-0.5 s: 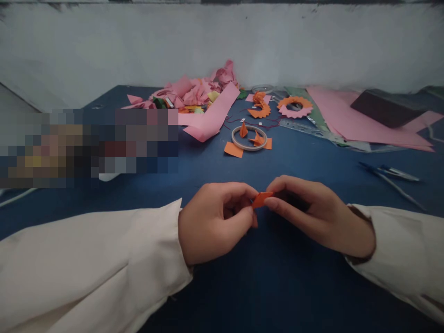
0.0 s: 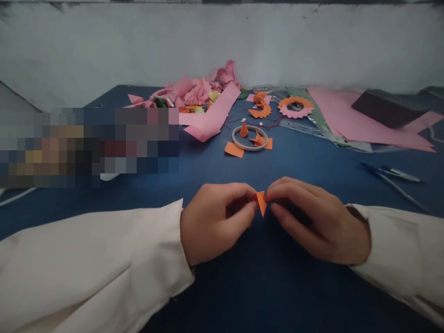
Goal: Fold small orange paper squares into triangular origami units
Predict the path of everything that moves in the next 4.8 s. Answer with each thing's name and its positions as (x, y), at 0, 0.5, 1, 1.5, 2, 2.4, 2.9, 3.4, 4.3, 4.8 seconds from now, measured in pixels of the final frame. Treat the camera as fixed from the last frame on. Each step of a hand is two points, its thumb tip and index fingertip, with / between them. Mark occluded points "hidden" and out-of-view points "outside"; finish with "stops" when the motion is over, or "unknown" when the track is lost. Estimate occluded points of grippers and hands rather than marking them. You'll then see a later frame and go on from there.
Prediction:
left hand: (256, 207)/(263, 214) (255, 212)/(261, 232) (266, 208)/(271, 224) (265, 211)/(277, 218) (262, 207)/(268, 213) (268, 213)/(269, 212) (260, 209)/(265, 210) (258, 204)/(264, 206) (256, 197)/(258, 200) (259, 204)/(264, 202)
right hand: (275, 208)/(265, 206) (274, 218)/(268, 209) (293, 237)/(264, 216) (285, 232)/(265, 226) (275, 208)/(269, 209) (276, 206)/(271, 209) (272, 211)/(264, 207) (274, 204)/(265, 203) (271, 202)/(268, 202) (274, 203)/(268, 205)

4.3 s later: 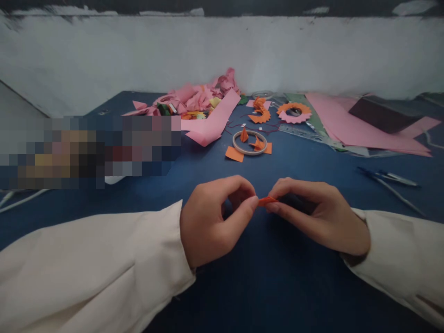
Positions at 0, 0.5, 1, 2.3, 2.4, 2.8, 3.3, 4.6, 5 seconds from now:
orange paper triangle unit: (266, 201) (266, 204) (263, 210) (268, 213) (272, 202) (274, 200) (273, 204) (263, 213) (267, 212)
left hand: (255, 201)/(258, 204) (259, 208)/(263, 205) (256, 208)/(263, 212) (269, 226)/(266, 236) (272, 216)/(272, 236) (271, 209)/(267, 224) (271, 216)/(262, 226) (254, 220)/(255, 230) (255, 214)/(254, 222)
right hand: (270, 205)/(268, 206) (273, 207)/(267, 208) (276, 210)/(270, 211) (270, 213)/(274, 225) (273, 209)/(274, 224) (273, 204)/(271, 215) (272, 210)/(273, 221) (269, 213)/(268, 214) (267, 216)/(266, 213)

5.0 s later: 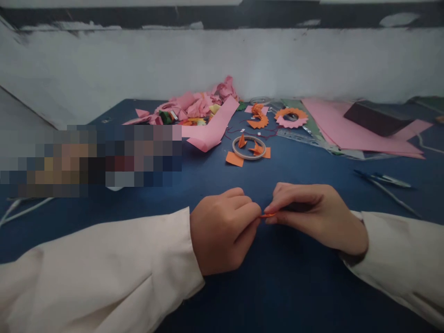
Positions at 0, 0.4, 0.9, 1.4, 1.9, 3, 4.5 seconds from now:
orange paper triangle unit: (268, 216) (262, 201) (245, 150) stops
small orange paper rectangle: (234, 159) (234, 159) (233, 158) (254, 198) (256, 202) (259, 202) (258, 196)
left hand: (257, 218)/(256, 225) (246, 205)/(250, 210) (228, 177)/(234, 165) (258, 227)/(260, 212) (246, 217)/(260, 224) (249, 215)/(256, 211) (250, 213)/(257, 207)
right hand: (268, 219)/(267, 216) (270, 197)/(264, 199) (263, 148)/(258, 140) (266, 213)/(253, 203) (270, 209)/(265, 214) (271, 202)/(271, 215) (269, 201)/(264, 204)

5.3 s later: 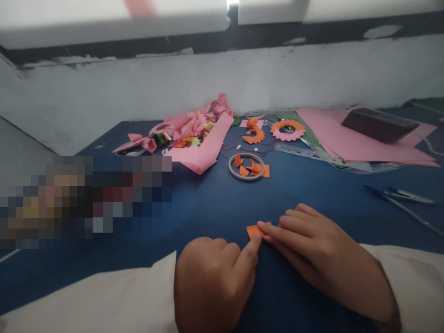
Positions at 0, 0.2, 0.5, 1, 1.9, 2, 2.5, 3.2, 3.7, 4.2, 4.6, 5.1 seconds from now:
left hand: (249, 256)/(259, 239) (248, 255)/(256, 239) (250, 258)/(257, 242) (248, 255)/(256, 238) (247, 251)/(254, 239) (251, 243)/(250, 230) (250, 236)/(255, 235) (251, 235)/(253, 234) (257, 256)/(258, 240) (261, 263)/(260, 246) (263, 265)/(260, 241) (246, 241)/(254, 232)
right hand: (273, 235)/(264, 237) (273, 238)/(260, 234) (275, 245)/(258, 231) (279, 253)/(262, 243) (278, 247)/(268, 246) (275, 241)/(269, 246) (272, 235)/(263, 240) (273, 233)/(257, 230) (273, 235)/(257, 231) (272, 235)/(260, 232) (272, 234)/(260, 230) (270, 237)/(258, 229)

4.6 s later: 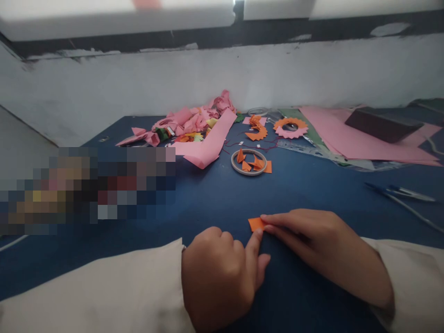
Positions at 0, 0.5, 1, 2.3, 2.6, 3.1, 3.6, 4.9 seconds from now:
small orange paper rectangle: (259, 224) (260, 223) (270, 231) (267, 244) (268, 246) (260, 230) (262, 231) (258, 231)
left hand: (264, 254)/(261, 232) (247, 232)/(255, 224) (268, 236)/(271, 237) (261, 246)/(265, 256) (266, 244)/(261, 247) (250, 227)/(256, 233) (246, 228)/(249, 233) (203, 178)/(186, 150)
right hand: (273, 226)/(261, 222) (271, 229)/(259, 221) (281, 237)/(272, 248) (284, 247)/(269, 237) (278, 245)/(272, 248) (278, 232)/(268, 235) stops

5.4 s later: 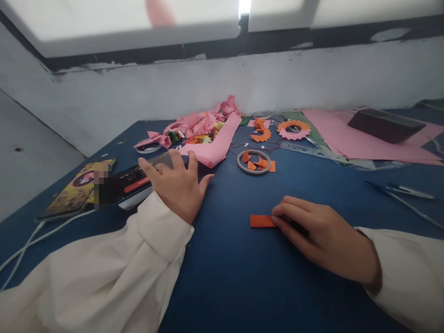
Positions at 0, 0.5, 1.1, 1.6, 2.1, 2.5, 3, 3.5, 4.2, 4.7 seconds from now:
small orange paper rectangle: (263, 221) (263, 221) (265, 222) (264, 222) (262, 221) (262, 221) (262, 220) (265, 224) (266, 228) (273, 248)
left hand: (210, 175)/(190, 151) (224, 184)/(211, 161) (260, 227)/(260, 217) (256, 224)/(256, 225) (261, 240)/(260, 229) (261, 240)/(260, 229) (260, 239)/(256, 234) (259, 225)/(255, 224) (270, 232)/(258, 254) (275, 243)/(272, 273)
right hand: (280, 220)/(273, 223) (279, 219)/(272, 224) (279, 218)/(272, 222) (279, 221)/(265, 217) (276, 229)/(267, 226) (278, 230)/(270, 227) (280, 240)/(277, 240) (277, 230)/(268, 214) (280, 242)/(278, 241) (276, 280)/(277, 260)

